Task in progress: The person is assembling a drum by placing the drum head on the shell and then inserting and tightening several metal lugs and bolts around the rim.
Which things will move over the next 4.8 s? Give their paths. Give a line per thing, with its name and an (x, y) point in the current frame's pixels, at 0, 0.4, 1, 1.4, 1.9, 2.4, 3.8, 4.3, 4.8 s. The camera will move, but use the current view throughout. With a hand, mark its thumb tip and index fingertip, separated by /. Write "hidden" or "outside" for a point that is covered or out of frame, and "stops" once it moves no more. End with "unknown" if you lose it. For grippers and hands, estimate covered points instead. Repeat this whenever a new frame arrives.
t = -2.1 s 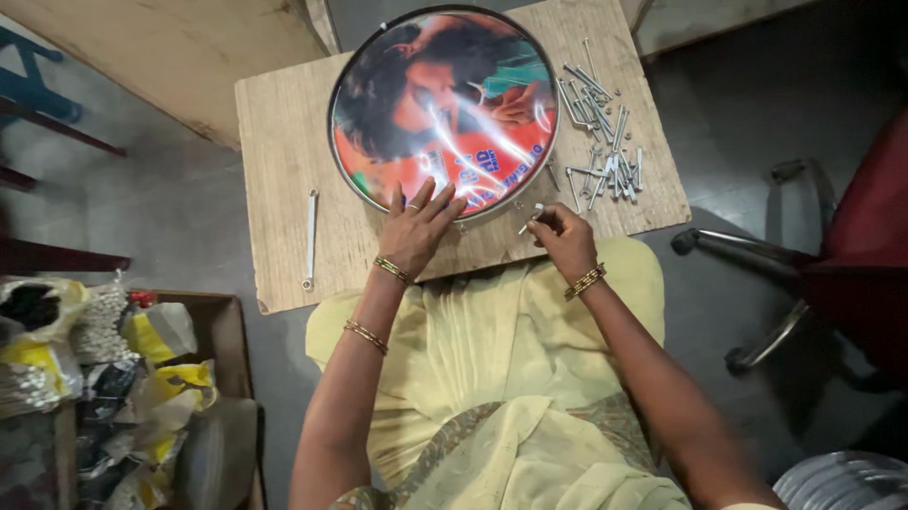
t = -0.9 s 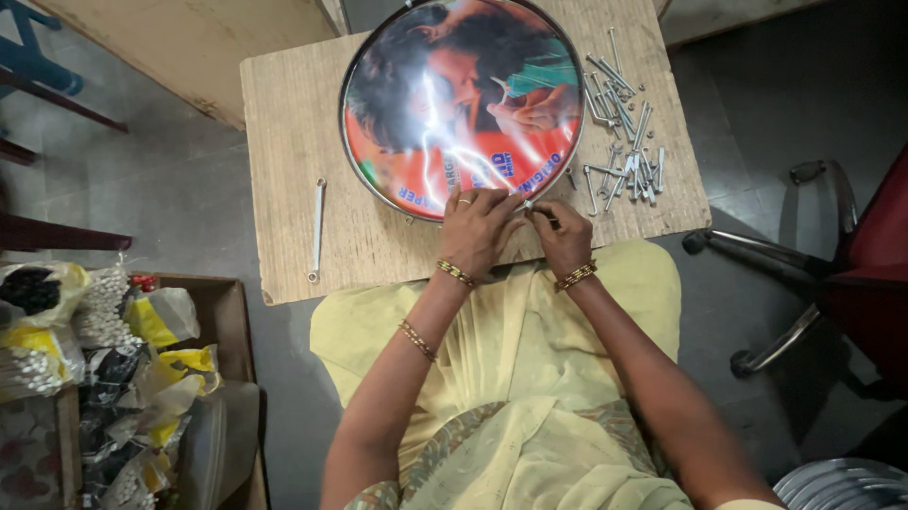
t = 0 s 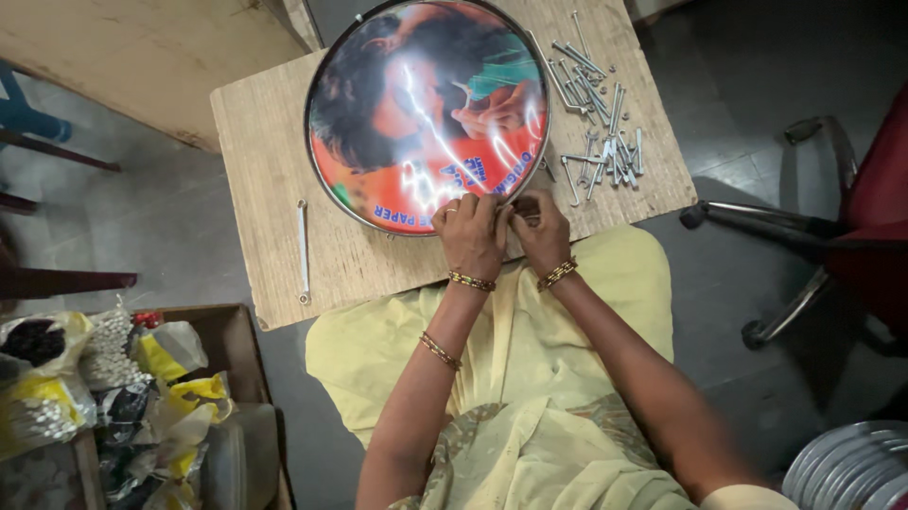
right hand: (511, 211)/(522, 194) (513, 214)/(511, 189) (516, 219)/(510, 191) (621, 186)/(628, 168) (634, 185)/(635, 179) (619, 173)/(620, 168) (518, 216)/(511, 212) (519, 212)/(509, 211) (513, 210)/(504, 216)

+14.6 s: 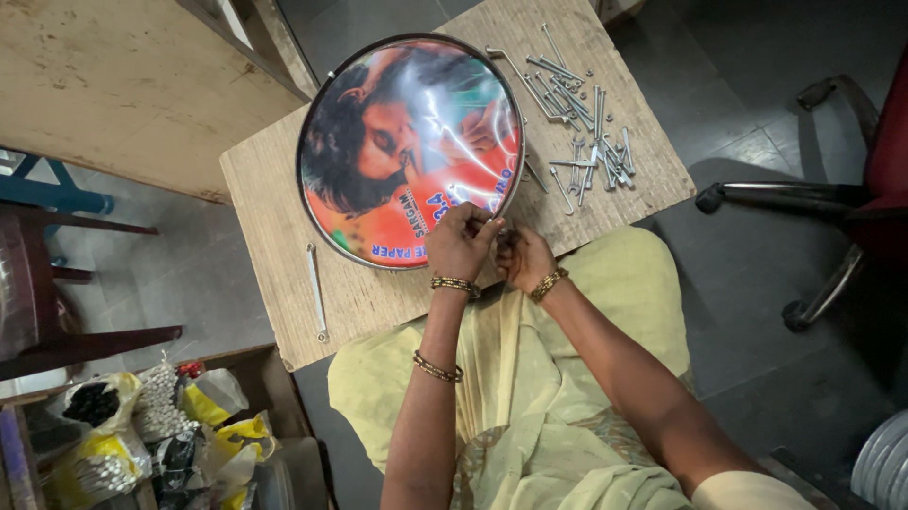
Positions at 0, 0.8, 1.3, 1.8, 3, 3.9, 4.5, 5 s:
right hand: (515, 224)/(509, 238) (525, 228)/(542, 206) (498, 234)/(509, 226) (509, 232)/(502, 228) (513, 221)/(494, 217) (504, 214)/(487, 215) (509, 219)/(500, 226) (503, 217)/(486, 218)

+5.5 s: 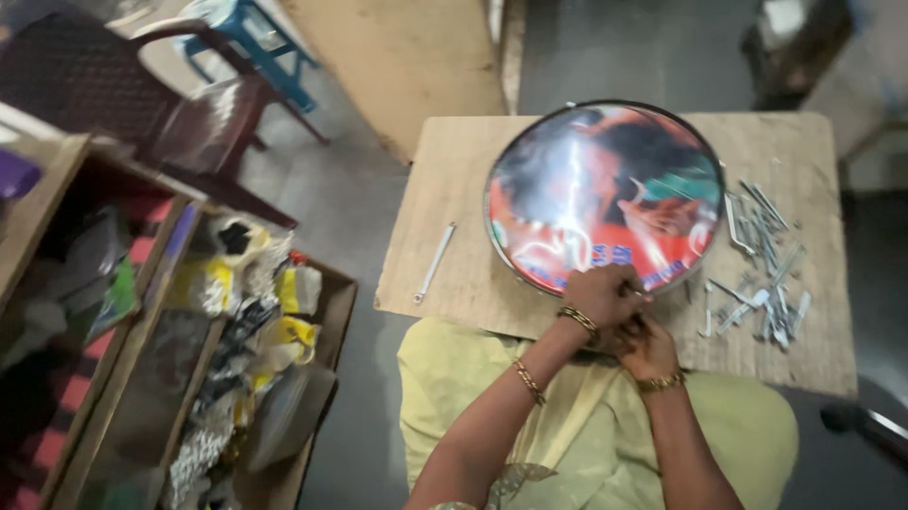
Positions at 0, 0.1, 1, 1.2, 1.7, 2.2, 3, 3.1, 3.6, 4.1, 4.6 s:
steel drum with printed head: (604, 203) (604, 203) (604, 203) (604, 203) (604, 203) (604, 203) (608, 201) (607, 205) (601, 210) (577, 219) (580, 212)
left hand: (650, 302)/(634, 291) (649, 301)/(634, 291) (650, 300)/(634, 290) (651, 300)/(635, 290) (650, 301)/(633, 290) (477, 214)/(461, 205) (493, 202)/(491, 191) (499, 205)/(492, 191) (494, 219)/(485, 199) (477, 241)/(473, 232) (486, 254)/(490, 250)
right hand: (644, 309)/(637, 314) (645, 307)/(635, 310) (643, 304)/(634, 316) (645, 309)/(639, 319) (643, 302)/(633, 317) (770, 265)/(745, 263) (732, 187)/(744, 175) (732, 189)/(743, 178) (710, 212)/(738, 179) (688, 216)/(706, 187) (705, 172)/(690, 160)

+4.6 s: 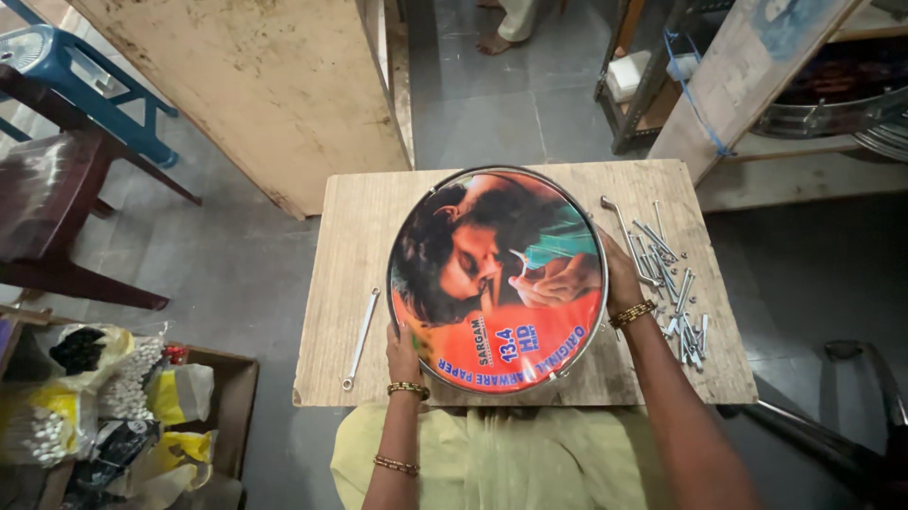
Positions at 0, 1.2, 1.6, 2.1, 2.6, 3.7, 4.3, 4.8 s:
steel drum with printed head: (498, 280) (498, 326) (489, 353) (495, 344) (501, 337) (521, 341) (519, 336) (500, 345)
metal hook bolt: (653, 376) (653, 376) (653, 376) (653, 376) (653, 376) (653, 376) (634, 349) (619, 328)
left hand: (404, 327)/(408, 320) (415, 379)/(437, 383) (469, 340)/(448, 299) (466, 322)/(458, 291) (472, 291)/(467, 262) (456, 302)/(435, 267) (455, 301)/(434, 267) (451, 296)/(431, 261)
right hand: (604, 238)/(587, 225) (527, 256)/(519, 228) (517, 248)/(513, 220) (512, 243)/(508, 218) (514, 240)/(511, 213) (671, 330)/(667, 323) (621, 336)/(624, 334) (630, 322)/(638, 312)

